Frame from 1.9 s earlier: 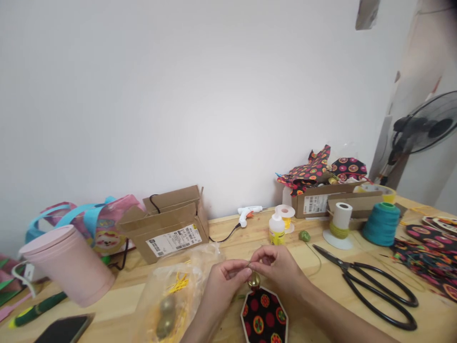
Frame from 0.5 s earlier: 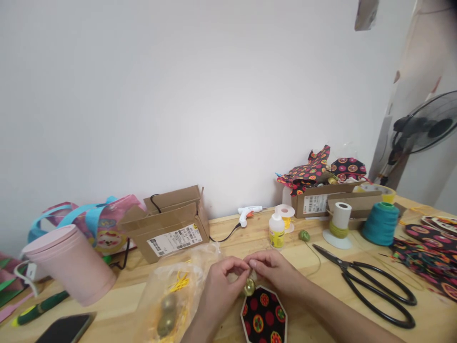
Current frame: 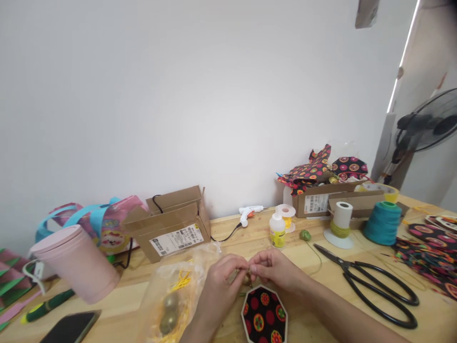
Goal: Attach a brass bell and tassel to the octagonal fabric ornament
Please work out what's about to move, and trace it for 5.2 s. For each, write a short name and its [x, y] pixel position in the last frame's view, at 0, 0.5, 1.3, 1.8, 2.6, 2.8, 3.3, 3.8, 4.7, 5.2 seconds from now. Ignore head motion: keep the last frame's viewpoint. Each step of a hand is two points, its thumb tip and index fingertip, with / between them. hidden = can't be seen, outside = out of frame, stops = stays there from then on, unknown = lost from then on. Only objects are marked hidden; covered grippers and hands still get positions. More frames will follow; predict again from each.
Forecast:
brass bell: [250, 277] [246, 276] [248, 275] [253, 281] [256, 280] [259, 278] [262, 278] [260, 276] [260, 276] [252, 284]
octagonal patterned fabric ornament: [264, 316] [264, 316] [264, 316] [264, 316] [264, 316] [264, 316] [271, 308] [272, 307] [268, 306] [262, 311]
left hand: [246, 269]/[253, 273] [239, 265]/[237, 267] [240, 264]/[239, 268] [245, 274]/[248, 279] [247, 281]/[255, 288] [247, 285]/[256, 290] [251, 293]/[263, 297] [255, 294]/[264, 300] [248, 291]/[256, 292] [249, 270]/[253, 272]
right hand: [249, 268]/[248, 276] [253, 261]/[256, 265] [255, 251]/[258, 257] [253, 255]/[257, 262] [252, 255]/[259, 261] [254, 253]/[259, 259] [255, 251]/[259, 256] [255, 250]/[259, 255] [254, 250]/[259, 255] [251, 254]/[254, 261]

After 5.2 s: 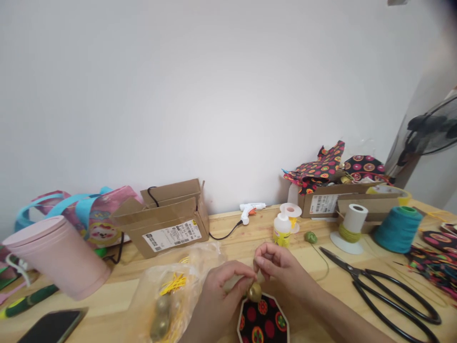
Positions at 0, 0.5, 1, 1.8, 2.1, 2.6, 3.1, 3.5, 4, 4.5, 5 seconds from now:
brass bell: [254, 292] [248, 284] [246, 284] [246, 276] [245, 275] [242, 281] [252, 292] [262, 284] stops
left hand: [252, 275]/[256, 278] [249, 268]/[247, 269] [250, 268]/[247, 269] [238, 258]/[233, 253] [239, 258]/[234, 253] [240, 260]/[236, 254] [249, 267]/[245, 266] [244, 264]/[242, 261] [240, 283]/[241, 277] [240, 275]/[243, 276] [243, 264]/[244, 261]
right hand: [254, 258]/[257, 265] [255, 265]/[254, 272] [249, 301]/[247, 279] [246, 278]/[243, 286] [247, 276]/[240, 269] [245, 290]/[237, 273] [245, 282]/[242, 282] [249, 266]/[249, 278] [248, 276]/[247, 276] [249, 272]/[250, 268] [249, 274]/[250, 268]

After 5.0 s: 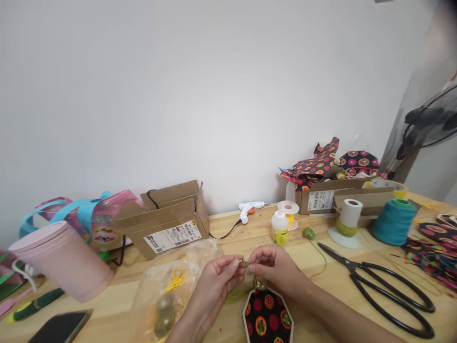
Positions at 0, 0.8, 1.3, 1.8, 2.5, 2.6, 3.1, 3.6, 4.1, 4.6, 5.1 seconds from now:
left hand: [242, 261]/[243, 258] [240, 260]/[240, 256] [244, 263]/[244, 260] [246, 266]/[245, 264] [246, 266]/[247, 264] [247, 268]/[247, 264] [248, 268]/[245, 264] [248, 267]/[247, 267] [248, 267]/[246, 266] [245, 265]/[241, 260] [243, 265]/[239, 260]

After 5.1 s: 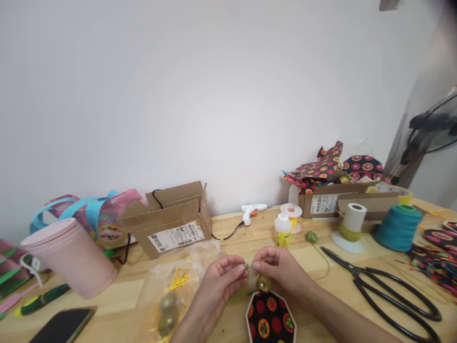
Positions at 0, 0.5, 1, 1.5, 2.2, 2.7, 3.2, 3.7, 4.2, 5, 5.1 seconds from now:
brass bell: [264, 284] [263, 283] [264, 284] [264, 283] [262, 281] [259, 277] stops

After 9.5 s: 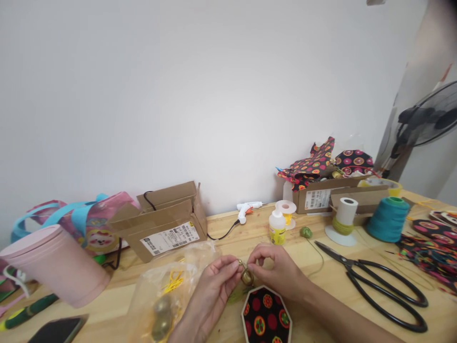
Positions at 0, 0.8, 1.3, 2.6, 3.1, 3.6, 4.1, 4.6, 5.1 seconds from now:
green tassel: [235, 295] [233, 294] [232, 294] [233, 294] [233, 294] [233, 295] [234, 293] [230, 295] [228, 283]
right hand: [250, 264]/[248, 270] [252, 260]/[254, 268] [250, 261]/[253, 269] [249, 263]/[250, 271] [249, 262]/[250, 270] [247, 254]/[249, 270] [247, 256]/[250, 262] [246, 250]/[250, 255] [246, 250]/[249, 253]

